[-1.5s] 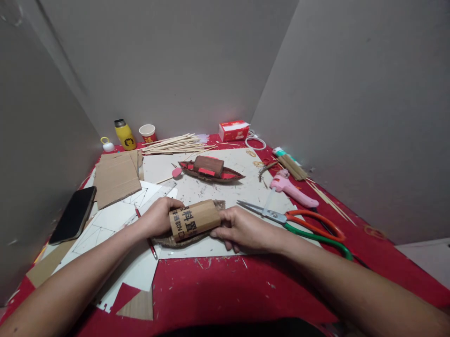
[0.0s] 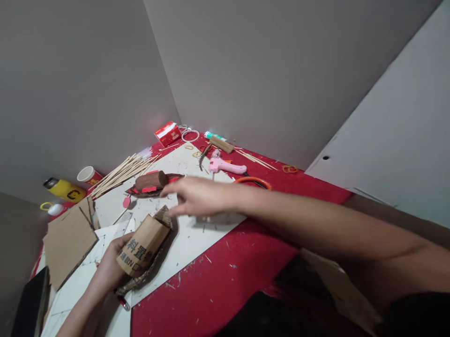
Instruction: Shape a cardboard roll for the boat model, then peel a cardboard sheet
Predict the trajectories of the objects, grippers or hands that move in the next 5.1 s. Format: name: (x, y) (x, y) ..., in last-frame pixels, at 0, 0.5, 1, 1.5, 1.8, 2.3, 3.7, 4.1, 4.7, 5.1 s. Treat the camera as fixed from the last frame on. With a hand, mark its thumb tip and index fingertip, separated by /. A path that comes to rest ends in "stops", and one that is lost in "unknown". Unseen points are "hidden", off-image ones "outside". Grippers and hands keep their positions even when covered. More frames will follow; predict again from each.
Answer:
curved printed cardboard piece: (143, 244) (144, 246) (135, 256) (133, 257) (133, 259) (133, 258) (155, 252) (154, 254) (155, 247) (141, 237)
plain cardboard boat hull: (151, 265) (151, 263) (151, 269) (150, 269) (150, 270) (151, 269) (161, 271) (156, 278) (160, 270) (151, 259)
left hand: (148, 260)/(147, 249) (148, 258)/(150, 246) (144, 257)/(143, 255) (142, 259)/(140, 259) (143, 258)/(143, 258) (142, 256)/(142, 256) (151, 260)/(155, 257) (150, 261)/(155, 257) (152, 259)/(155, 254) (142, 252)/(140, 254)
right hand: (168, 213)/(159, 199) (150, 190)/(147, 171) (149, 183)/(149, 165) (147, 181)/(154, 164) (154, 212)/(139, 206) (159, 211)/(148, 202) outside unknown

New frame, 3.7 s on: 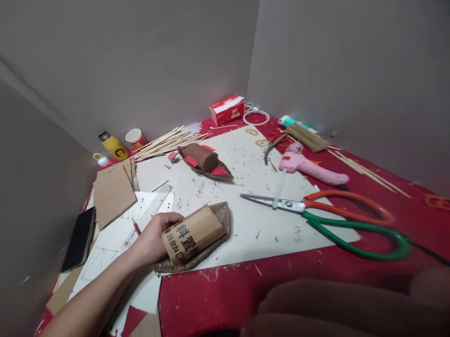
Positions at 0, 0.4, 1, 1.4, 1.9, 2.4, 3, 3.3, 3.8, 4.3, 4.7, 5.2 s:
curved printed cardboard piece: (193, 233) (193, 235) (193, 228) (181, 213) (190, 218) (195, 225) (199, 225) (202, 228) stops
plain cardboard boat hull: (198, 256) (192, 260) (196, 253) (189, 239) (194, 244) (193, 253) (199, 253) (201, 253) (198, 254) stops
left hand: (188, 240)/(192, 238) (187, 240)/(193, 239) (189, 239)/(191, 235) (180, 228)/(178, 229) (185, 231)/(189, 226) (183, 234)/(191, 231) (180, 235)/(191, 233) (179, 236)/(190, 233) (181, 233)/(191, 234) (182, 233)/(189, 235) (179, 235)/(190, 232) (166, 240)/(176, 227)

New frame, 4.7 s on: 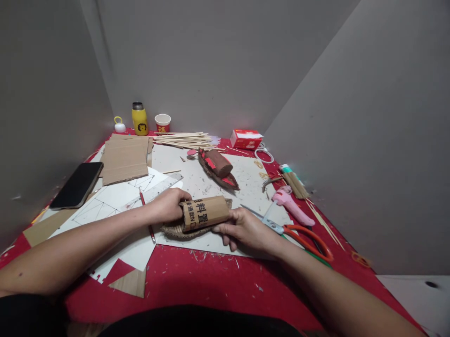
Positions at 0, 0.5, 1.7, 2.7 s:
left hand: (185, 212)/(193, 214) (176, 211)/(186, 205) (176, 212)/(185, 209) (187, 215)/(188, 216)

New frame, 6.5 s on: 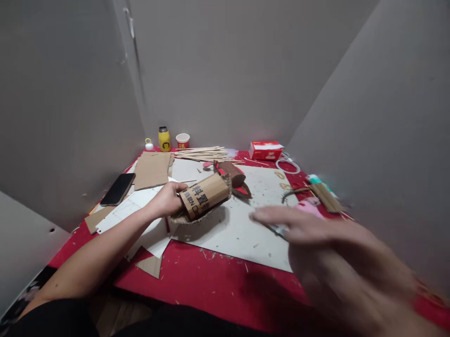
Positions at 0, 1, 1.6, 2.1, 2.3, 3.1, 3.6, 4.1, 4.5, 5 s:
curved printed cardboard piece: (205, 195) (234, 229) (232, 227) (233, 228) (233, 227) (229, 229) (218, 214) (179, 161) (181, 164) (184, 164)
plain cardboard boat hull: (204, 213) (222, 244) (221, 244) (222, 245) (222, 245) (217, 244) (211, 230) (179, 175) (181, 176) (183, 177)
left hand: (193, 204)/(197, 203) (205, 219)/(214, 225) (201, 224)/(203, 223) (200, 225)/(203, 223) (204, 225)/(204, 223) (203, 222)/(209, 226) (200, 210)/(204, 215) (178, 167)/(178, 167) (178, 169)/(176, 170) (181, 172)/(179, 170)
right hand: (294, 238)/(268, 230) (238, 216)/(238, 222) (239, 219)/(235, 221) (242, 223)/(237, 223) (240, 220)/(237, 222) (240, 221)/(235, 226) (241, 213)/(232, 204) (254, 228)/(246, 219) (251, 235)/(240, 226) (249, 237)/(239, 231)

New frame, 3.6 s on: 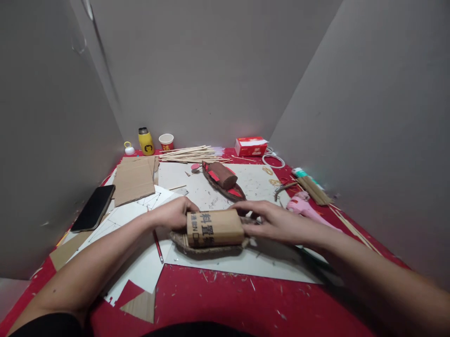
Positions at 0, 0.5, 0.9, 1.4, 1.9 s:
curved printed cardboard piece: (214, 228) (164, 168) (167, 170) (170, 170) (173, 171)
plain cardboard boat hull: (209, 249) (165, 183) (168, 184) (171, 184) (174, 185)
left hand: (194, 226)/(199, 231) (164, 174)/(163, 174) (164, 177)/(162, 177) (168, 179)/(166, 177) (168, 181)/(166, 181)
right hand: (240, 226)/(229, 214) (258, 243)/(246, 230) (254, 250)/(241, 239) (252, 253)/(240, 245) (253, 254)/(240, 250)

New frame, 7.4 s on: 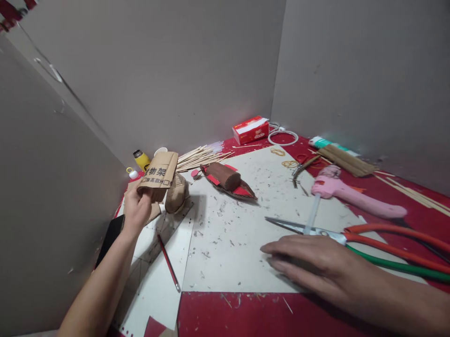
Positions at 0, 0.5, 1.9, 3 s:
curved printed cardboard piece: (197, 205) (261, 256) (253, 271) (256, 228)
right hand: (275, 259)/(264, 257) (297, 246)/(282, 258) (288, 225)/(279, 235) (298, 239)/(274, 223)

